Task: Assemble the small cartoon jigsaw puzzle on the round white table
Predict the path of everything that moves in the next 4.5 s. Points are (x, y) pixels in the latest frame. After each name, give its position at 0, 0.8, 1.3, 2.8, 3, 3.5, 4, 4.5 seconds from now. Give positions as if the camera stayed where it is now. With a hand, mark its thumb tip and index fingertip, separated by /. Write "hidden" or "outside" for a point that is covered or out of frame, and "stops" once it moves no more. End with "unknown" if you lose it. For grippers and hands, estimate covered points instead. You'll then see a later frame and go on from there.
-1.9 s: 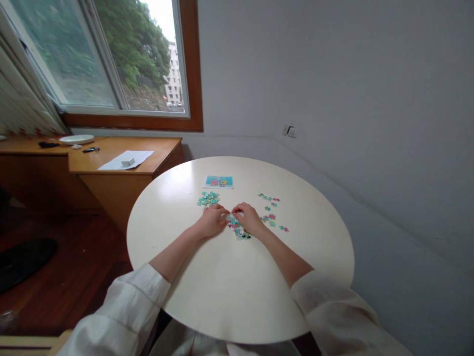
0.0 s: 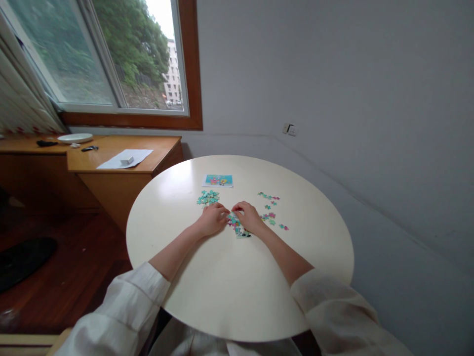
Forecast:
green jigsaw piece: (267, 207) (267, 207) (267, 207) hidden hidden (253, 200) (252, 202) (249, 205)
right hand: (236, 211)/(232, 212) (263, 196)/(259, 195) (280, 195)/(277, 193) (266, 200)/(262, 198) (261, 202)/(256, 200) (256, 199)/(256, 194) (255, 202)/(249, 204) (270, 198)/(269, 196)

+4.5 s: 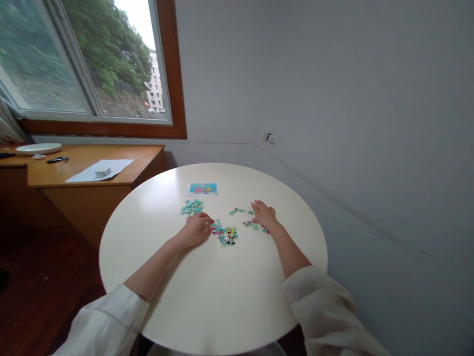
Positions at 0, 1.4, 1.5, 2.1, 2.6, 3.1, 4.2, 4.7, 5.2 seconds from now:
right hand: (252, 204)/(252, 202) (249, 204)/(249, 198) (242, 209)/(243, 202) (250, 213)/(255, 198) (254, 219)/(256, 201) unknown

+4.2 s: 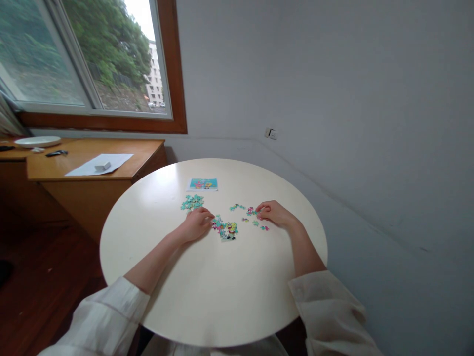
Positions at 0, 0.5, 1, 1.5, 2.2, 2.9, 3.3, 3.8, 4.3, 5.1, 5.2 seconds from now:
left hand: (212, 222)/(215, 219) (211, 222)/(214, 219) (212, 222)/(215, 219) (211, 222)/(214, 219) (217, 224)/(217, 218) (220, 231)/(221, 223) (221, 235)/(220, 227) (218, 232)/(219, 228) (216, 225)/(217, 226) stops
right hand: (257, 217)/(256, 214) (254, 217)/(259, 217) (231, 219)/(228, 209) (245, 212)/(239, 210) (243, 213)/(240, 210) (243, 213)/(243, 212) (242, 213)/(243, 211) (240, 207)/(243, 207) (243, 202)/(243, 204) (241, 205)/(240, 205) (242, 206)/(239, 205)

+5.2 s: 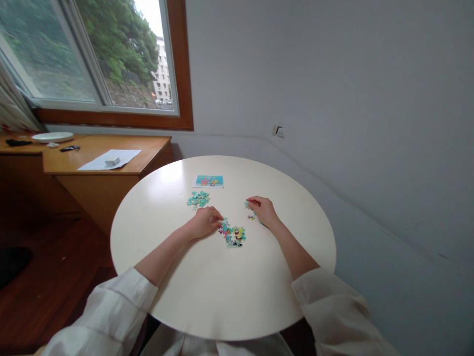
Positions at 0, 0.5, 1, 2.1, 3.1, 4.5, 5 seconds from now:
teal jigsaw piece: (247, 205) (240, 209) (230, 218) stops
right hand: (248, 204)/(245, 202) (242, 207)/(238, 206) (232, 217)/(229, 216) (230, 217)/(228, 218) (229, 219)/(229, 220) (254, 202)/(251, 203) (262, 203)/(257, 203)

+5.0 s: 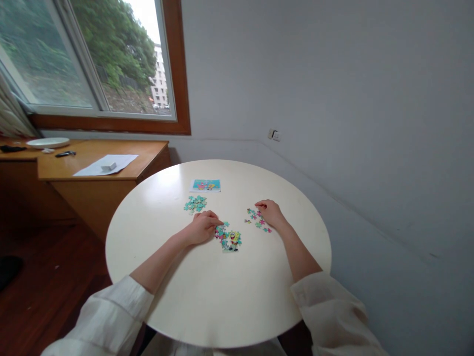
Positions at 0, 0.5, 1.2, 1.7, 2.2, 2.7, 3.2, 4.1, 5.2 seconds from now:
teal jigsaw piece: (258, 213) (255, 212) (253, 211) (247, 206) (244, 206) (240, 205) (238, 207) (242, 204) (239, 210)
right hand: (259, 207)/(254, 207) (251, 211)/(253, 211) (251, 212)/(252, 212) (247, 206)/(245, 206) (244, 204)/(240, 203) (240, 205)/(243, 206) (238, 209)/(236, 205) (240, 205)/(240, 202) (238, 207)/(242, 207)

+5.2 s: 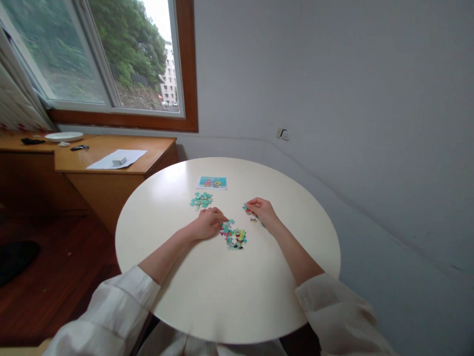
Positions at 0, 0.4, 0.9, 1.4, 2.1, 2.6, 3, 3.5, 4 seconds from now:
teal jigsaw piece: (245, 208) (237, 216) (232, 223) stops
right hand: (244, 205)/(248, 205) (236, 216)/(233, 213) (233, 224)/(231, 221) (233, 226)/(230, 224) (233, 225)/(229, 224) (232, 226)/(228, 224) (232, 227)/(229, 225) (241, 209)/(240, 210) (246, 208)/(244, 209)

